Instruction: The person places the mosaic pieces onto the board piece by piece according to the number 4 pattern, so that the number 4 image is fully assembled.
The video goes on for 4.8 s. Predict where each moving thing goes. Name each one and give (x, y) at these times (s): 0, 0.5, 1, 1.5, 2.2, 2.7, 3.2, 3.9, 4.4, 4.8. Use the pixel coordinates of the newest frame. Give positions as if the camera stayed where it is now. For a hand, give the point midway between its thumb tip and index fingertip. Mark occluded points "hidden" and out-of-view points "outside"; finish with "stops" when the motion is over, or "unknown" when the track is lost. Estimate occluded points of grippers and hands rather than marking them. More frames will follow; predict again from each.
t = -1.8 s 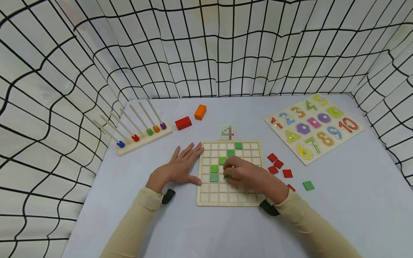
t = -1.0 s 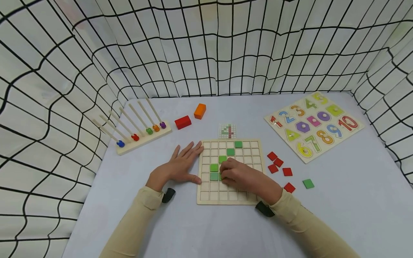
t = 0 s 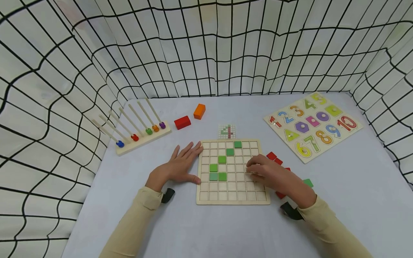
green square tile: (308, 183) (308, 183) (309, 184) (310, 184) (304, 179) (290, 178) (268, 179) (235, 176) (231, 176) (231, 176)
right hand: (241, 175) (255, 178) (276, 180) (296, 190) (289, 185) (276, 184) (257, 182) (226, 179) (224, 180) (227, 177)

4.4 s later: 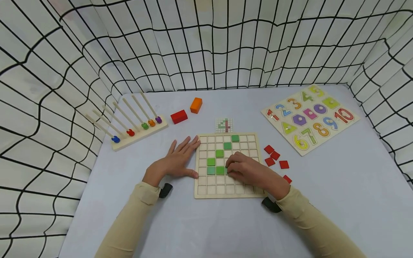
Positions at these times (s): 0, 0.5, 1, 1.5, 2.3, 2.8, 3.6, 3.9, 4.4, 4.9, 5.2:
red square tile: (269, 149) (269, 149) hidden hidden (269, 149) (256, 149) (238, 146) stops
right hand: (221, 174) (224, 171) (240, 162) (253, 157) (259, 152) (246, 152) (232, 151) (228, 150) (229, 151) (238, 152) (247, 153)

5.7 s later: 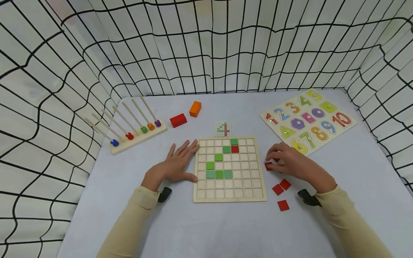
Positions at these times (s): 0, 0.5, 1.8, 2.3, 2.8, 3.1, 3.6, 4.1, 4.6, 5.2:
red square tile: (268, 166) (268, 165) (238, 158) stops
red square tile: hidden hidden hidden (275, 156) (275, 156) (275, 156) (275, 156) (274, 157) (270, 157) (258, 160)
right hand: (259, 167) (259, 170) (231, 162) (229, 161) (233, 160) (241, 158) (256, 159) (265, 161) (262, 161) (250, 163)

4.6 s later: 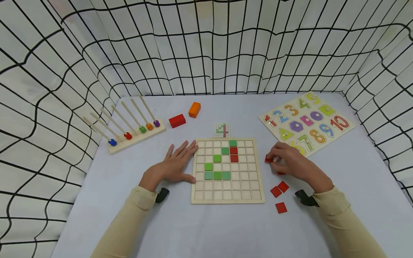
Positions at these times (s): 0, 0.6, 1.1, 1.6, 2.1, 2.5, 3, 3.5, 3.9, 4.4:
red square tile: (269, 159) (257, 162) (240, 166) (235, 167) stops
red square tile: (281, 172) (281, 172) (281, 172) (281, 172) (281, 171) (281, 171) (281, 170) (279, 169) (275, 169) (266, 168)
right hand: (261, 163) (249, 165) (233, 170) (227, 170) (232, 172) (255, 171) (270, 176) (269, 174) (264, 174) (256, 172)

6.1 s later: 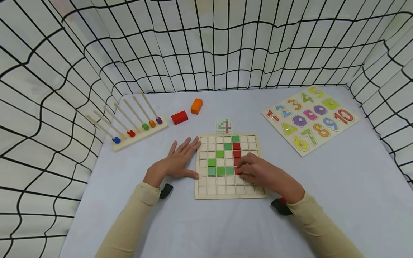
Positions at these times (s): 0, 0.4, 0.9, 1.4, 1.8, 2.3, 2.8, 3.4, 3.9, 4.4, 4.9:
red square tile: (286, 182) (286, 182) (286, 182) (286, 181) (283, 179) (274, 174) (259, 173) (240, 180) stops
right hand: (232, 177) (250, 175) (271, 177) (276, 186) (274, 182) (265, 177) (250, 176) (232, 183) (232, 183) (242, 181) (259, 182)

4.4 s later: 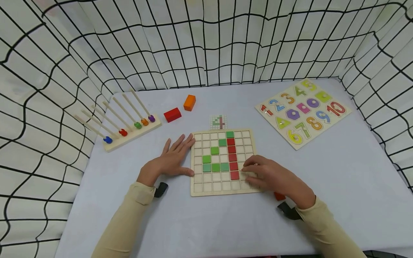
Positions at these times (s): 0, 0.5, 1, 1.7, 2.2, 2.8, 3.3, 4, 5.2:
red square tile: hidden hidden (272, 182) (264, 180) (252, 179) (244, 183) (237, 187) stops
right hand: (237, 177) (254, 177) (263, 186) (255, 184) (243, 184) (235, 187) (229, 190) (227, 190) (261, 199)

